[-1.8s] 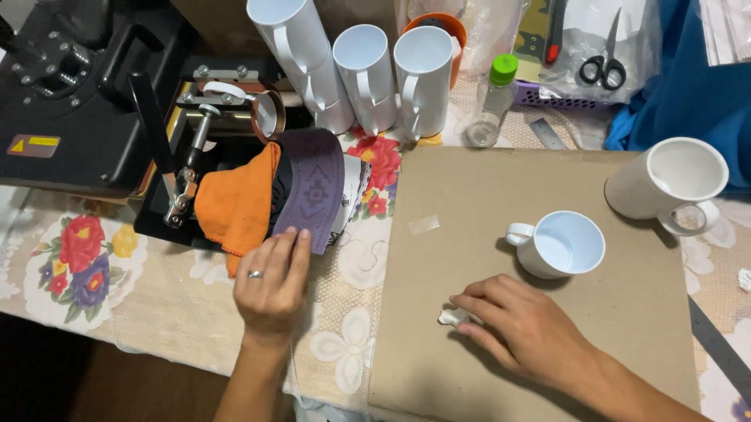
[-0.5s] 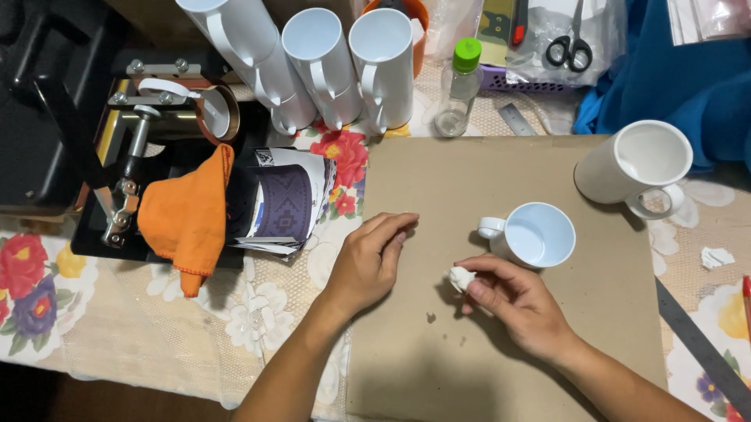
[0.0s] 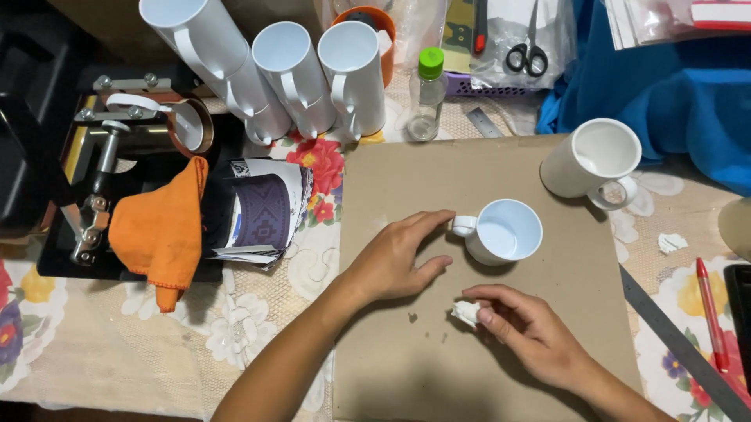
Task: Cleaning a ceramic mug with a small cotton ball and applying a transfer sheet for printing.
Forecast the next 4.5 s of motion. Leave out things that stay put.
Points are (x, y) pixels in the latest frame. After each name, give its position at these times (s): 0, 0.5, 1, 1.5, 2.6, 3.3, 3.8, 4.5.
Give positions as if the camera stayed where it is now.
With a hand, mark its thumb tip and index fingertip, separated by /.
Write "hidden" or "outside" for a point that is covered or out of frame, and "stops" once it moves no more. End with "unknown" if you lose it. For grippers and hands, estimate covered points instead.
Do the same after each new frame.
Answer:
white mug with pale blue interior: (502, 232) (480, 226) (440, 240) (475, 291) (665, 140) (750, 217) (598, 264) (583, 286)
small white cotton ball: (466, 312) (490, 309) (520, 300) (540, 319) (564, 358) (661, 375) hidden hidden
left hand: (448, 261)/(454, 214) (439, 221)/(437, 217) (397, 284)/(395, 269) (408, 316)/(413, 307) (580, 223)/(637, 232) (646, 266)/(668, 267) (534, 304)/(517, 313) (553, 343)/(525, 335)
right hand: (481, 313)/(461, 297) (502, 320)/(498, 288) (533, 311)/(505, 276) (517, 331)/(510, 296) (533, 354)/(533, 347) (628, 360)/(631, 350) (652, 346)/(587, 310) (593, 342)/(591, 350)

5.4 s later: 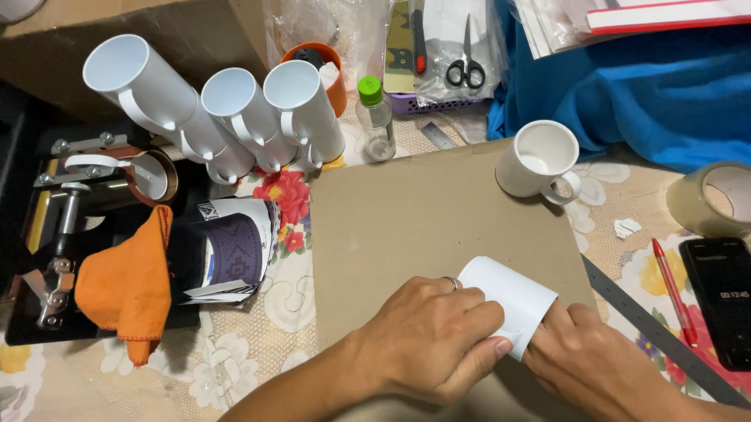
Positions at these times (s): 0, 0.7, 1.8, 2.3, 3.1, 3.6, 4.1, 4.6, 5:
white mug with pale blue interior: (507, 305) (493, 263) (501, 275) (506, 280) (489, 275) (504, 270) (489, 260) (473, 266) (425, 240)
left hand: (506, 343)/(474, 335) (486, 311)/(459, 307) (484, 306)/(457, 307) (494, 314)/(466, 313) (451, 296)/(424, 303) (495, 318)/(466, 319) (484, 308)/(455, 309) (466, 319)/(440, 317) (395, 266)/(388, 282)
right hand: (538, 346)/(546, 357) (532, 319)/(516, 306) (529, 319)/(527, 335) (539, 318)/(548, 347) (533, 307)/(500, 301) (531, 311)/(528, 340) (511, 312)/(512, 323) (517, 312)/(497, 312) (549, 277)/(542, 262)

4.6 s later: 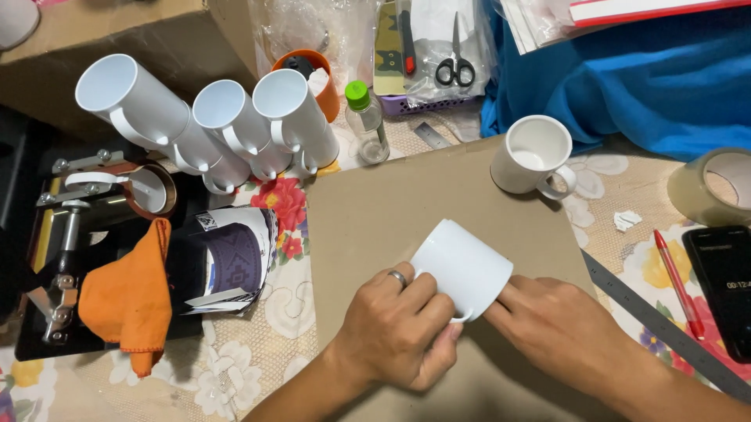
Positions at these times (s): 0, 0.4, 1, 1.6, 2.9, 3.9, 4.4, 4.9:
white mug with pale blue interior: (461, 270) (413, 246) (400, 262) (404, 265) (443, 292) (422, 320) (414, 286) (412, 268)
small white cotton ball: hidden hidden hidden hidden hidden (492, 301) (486, 260) (452, 243)
left hand: (455, 323)/(431, 322) (382, 274)/(379, 288) (364, 286)/(365, 304) (349, 295)/(367, 308) (380, 332)/(398, 340) (417, 367)/(384, 272) (420, 331)/(384, 246) (422, 319)/(389, 237)
right hand: (514, 313)/(494, 313) (544, 276)/(536, 261) (648, 222)/(639, 208) (592, 246)/(595, 220) (458, 334)/(475, 278) (459, 383)/(444, 257) (478, 268)/(500, 259) (446, 254)/(474, 228)

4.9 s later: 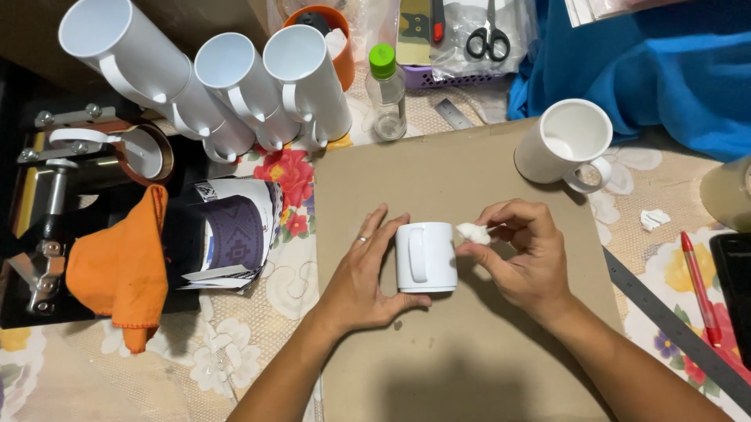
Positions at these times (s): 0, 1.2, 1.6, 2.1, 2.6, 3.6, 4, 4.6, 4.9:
white mug with pale blue interior: (426, 257) (413, 255) (413, 255) (425, 260) (422, 267) (423, 269) stops
small white cotton ball: (473, 233) (406, 250) (405, 247) (418, 245) hidden hidden hidden hidden hidden
left hand: (434, 310)/(404, 222) (406, 266)/(407, 242) (401, 256)/(401, 241) (412, 260)/(414, 242) (396, 293)/(410, 290) (395, 288)/(410, 273) (401, 285)/(411, 267) (413, 290)/(414, 299) (409, 288)/(417, 287)
right hand: (465, 245)/(498, 219) (418, 261)/(419, 255) (399, 324)/(424, 197) (406, 304)/(423, 226) (409, 304)/(415, 233) (408, 301)/(422, 238) (405, 301)/(421, 238) (409, 300)/(419, 240) (412, 305)/(418, 240)

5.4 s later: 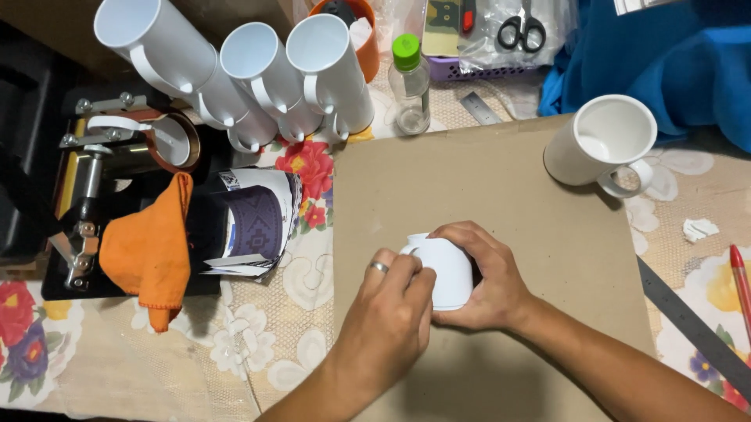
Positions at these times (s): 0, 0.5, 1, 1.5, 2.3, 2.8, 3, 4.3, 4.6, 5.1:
left hand: (421, 284)/(425, 287) (406, 270)/(430, 262) (408, 290)/(429, 276) (409, 298)/(432, 286) (411, 292)/(439, 286) (418, 279)/(424, 289) (431, 272)/(427, 290) (403, 278)/(444, 250) (407, 293)/(442, 263) (407, 281)/(437, 252)

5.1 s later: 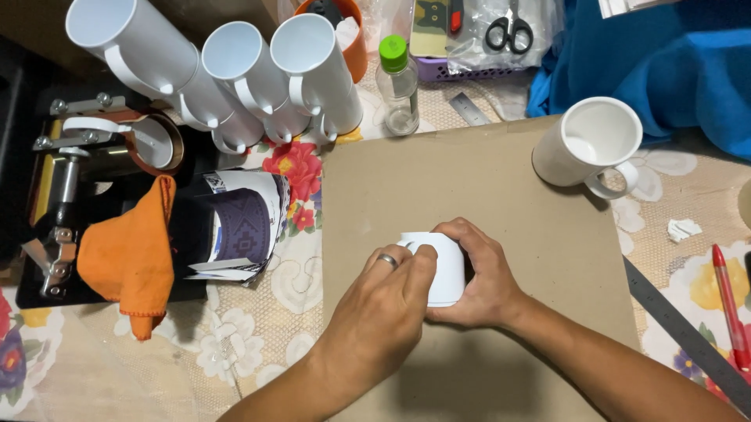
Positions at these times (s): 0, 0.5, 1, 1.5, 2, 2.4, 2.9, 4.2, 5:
small white cotton ball: hidden hidden hidden hidden (433, 261) (428, 270) (429, 274) (430, 292) hidden
left hand: (398, 284)/(428, 255) (400, 278)/(422, 247) (396, 280)/(421, 254) (403, 278)/(425, 251) (407, 274)/(426, 260) (402, 280)/(422, 261) (421, 279)/(426, 273) (403, 300)/(423, 289) (417, 268)/(438, 250)

